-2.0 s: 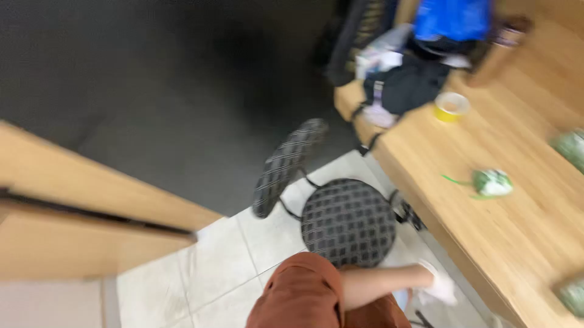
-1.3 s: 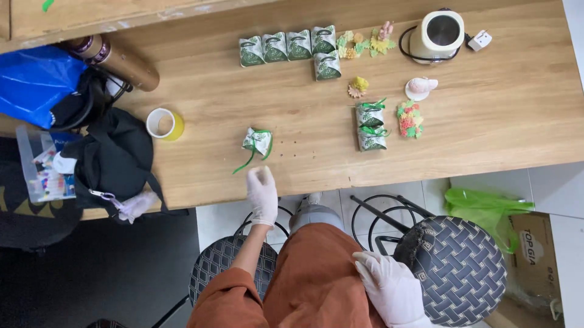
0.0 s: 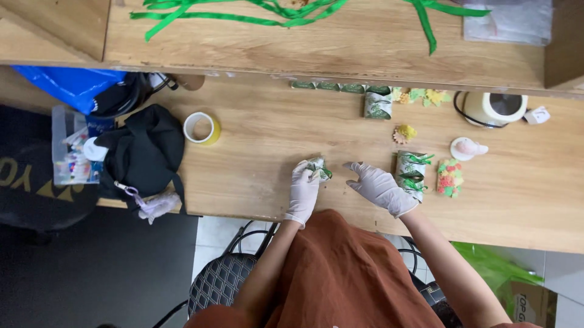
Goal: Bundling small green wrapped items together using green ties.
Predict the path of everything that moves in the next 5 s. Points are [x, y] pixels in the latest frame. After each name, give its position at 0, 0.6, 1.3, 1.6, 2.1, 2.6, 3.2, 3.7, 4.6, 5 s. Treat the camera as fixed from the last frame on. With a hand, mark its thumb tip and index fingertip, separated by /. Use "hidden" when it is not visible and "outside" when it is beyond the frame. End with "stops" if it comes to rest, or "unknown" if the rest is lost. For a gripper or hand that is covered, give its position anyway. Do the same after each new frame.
left hand: [314, 171]/[311, 166] [315, 179]/[316, 182] [315, 165]/[316, 163] [316, 169]/[317, 163] [320, 169]/[311, 168] [320, 171]/[320, 166] [331, 173]/[329, 170] [323, 179]/[322, 173] [324, 185]/[325, 179] [326, 179]/[326, 175]
right hand: [347, 184]/[344, 167] [327, 177]/[330, 170] [330, 169]/[331, 165] [331, 166]/[330, 160] [329, 169]/[327, 163] [329, 168]/[330, 165] [328, 170]/[329, 166] [332, 173]/[329, 168] [322, 176]/[328, 172] [326, 170]/[329, 170]

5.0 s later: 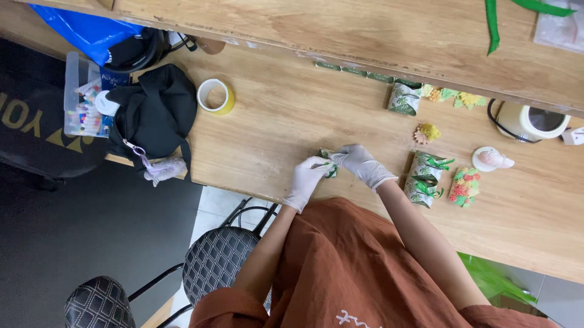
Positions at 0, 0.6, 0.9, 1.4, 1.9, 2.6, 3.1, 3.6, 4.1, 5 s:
left hand: [330, 166]/[331, 161] [332, 164]/[329, 156] [327, 160]/[324, 156] [324, 160]/[323, 155] [326, 163]/[326, 157] [322, 164]/[318, 158] [322, 163]/[319, 158] [318, 168]/[316, 154] [325, 177]/[320, 164] [330, 175]/[327, 166]
right hand: [332, 157]/[335, 156] [335, 156]/[338, 156] [334, 158]/[336, 157] [330, 157]/[338, 158] [325, 169]/[328, 151] [326, 176]/[327, 162] [328, 165]/[325, 158] [330, 165]/[328, 161] stops

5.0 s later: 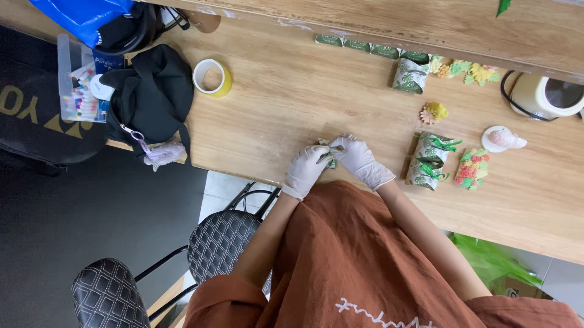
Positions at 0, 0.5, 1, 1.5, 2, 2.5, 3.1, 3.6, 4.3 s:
green leaf-patterned gift box with ribbon: [327, 155] [326, 154] [326, 155] [326, 155] [325, 154] [327, 154] [325, 156] [415, 156] [424, 203]
left hand: [330, 157]/[327, 148] [330, 159]/[327, 149] [327, 158]/[325, 148] [327, 156]/[325, 150] [318, 152]/[319, 148] [314, 152]/[315, 152] [299, 158]/[300, 152] [299, 160]/[302, 155] [322, 166]/[328, 164]
right hand: [332, 150]/[330, 146] [333, 149]/[330, 144] [332, 150]/[330, 144] [332, 149]/[330, 145] [335, 150]/[334, 146] [341, 155]/[342, 151] [322, 159]/[338, 149] [424, 172]/[430, 157] [445, 219]/[429, 201]

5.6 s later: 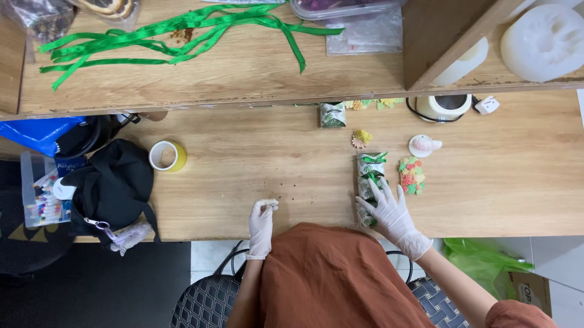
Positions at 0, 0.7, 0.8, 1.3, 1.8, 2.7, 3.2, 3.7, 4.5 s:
green leaf-patterned gift box with ribbon: [368, 211] [367, 195] [364, 191] [361, 200] stops
green satin ribbon: hidden hidden hidden hidden hidden [153, 18] [156, 83] [410, 190] [343, 198]
green leaf-patterned gift box with bow: [371, 164] [370, 148] [367, 144] [360, 149] stops
green leaf-patterned gift box with bow: [370, 186] [370, 170] stops
small yellow and peach flower ornament: [361, 138] [361, 138] [361, 138] [356, 114] [366, 106] [365, 115] [364, 123] stops
left hand: [270, 206]/[272, 203] [272, 198]/[274, 196] [271, 197]/[273, 194] [255, 189]/[256, 186] [254, 187]/[256, 184] [203, 197]/[137, 166] [189, 288]/[101, 217] [262, 196]/[243, 161] [337, 206]/[323, 174]
right hand: [372, 224]/[355, 197] [371, 208]/[355, 176] [370, 200]/[357, 166] [356, 119]/[365, 108] [370, 109]/[371, 99] [244, 80]/[278, 54] [283, 90]/[310, 85] outside [357, 189]/[338, 183]

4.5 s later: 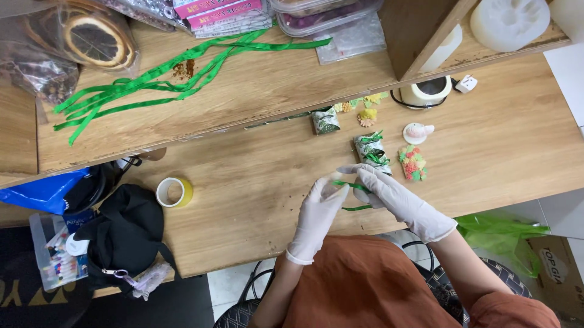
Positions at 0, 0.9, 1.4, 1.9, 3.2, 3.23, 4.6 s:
green leaf-patterned gift box: [325, 121] [329, 129] [309, 178] [295, 187] stops
green satin ribbon: [351, 186] [352, 165] [331, 186] [323, 201] [305, 183] [304, 183] [300, 192]
left hand: [346, 196]/[327, 169] [324, 120]/[321, 118] [307, 175]/[305, 177] [287, 200]/[278, 189] [262, 183]/[264, 183] [263, 182]/[264, 182] [310, 190]/[305, 181]
right hand: [363, 174]/[343, 174] [363, 173]/[365, 176] [338, 177]/[341, 180] [317, 185]/[317, 183] [338, 182]/[328, 182] [337, 181]/[328, 181] [315, 181]/[308, 183]

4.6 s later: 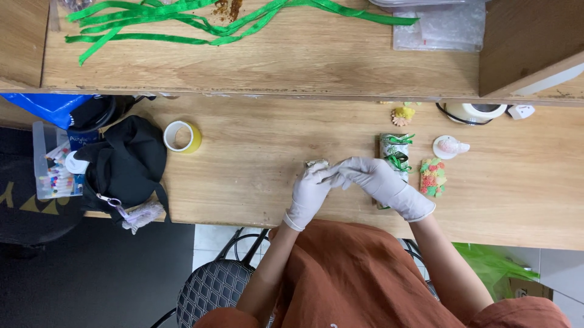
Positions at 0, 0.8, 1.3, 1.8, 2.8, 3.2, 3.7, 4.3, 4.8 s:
green leaf-patterned gift box: [316, 168] [321, 170] [323, 172] [322, 179] [318, 180] [312, 177] stops
green satin ribbon: [326, 179] [337, 180] [332, 172] [322, 175] [318, 175] stops
left hand: [335, 178]/[333, 168] [337, 183]/[337, 178] [338, 181]/[336, 175] [321, 170]/[325, 169] [277, 182]/[278, 179] [266, 178]/[257, 173] [314, 190]/[306, 186] [309, 191]/[310, 191] [307, 173]/[311, 170]
right hand: [345, 172]/[336, 171] [337, 171]/[337, 170] [339, 169]/[339, 167] [340, 179]/[342, 178] [360, 157]/[355, 156] [353, 158]/[352, 153] [329, 180]/[330, 172] [329, 180]/[332, 176] [328, 175]/[326, 170]

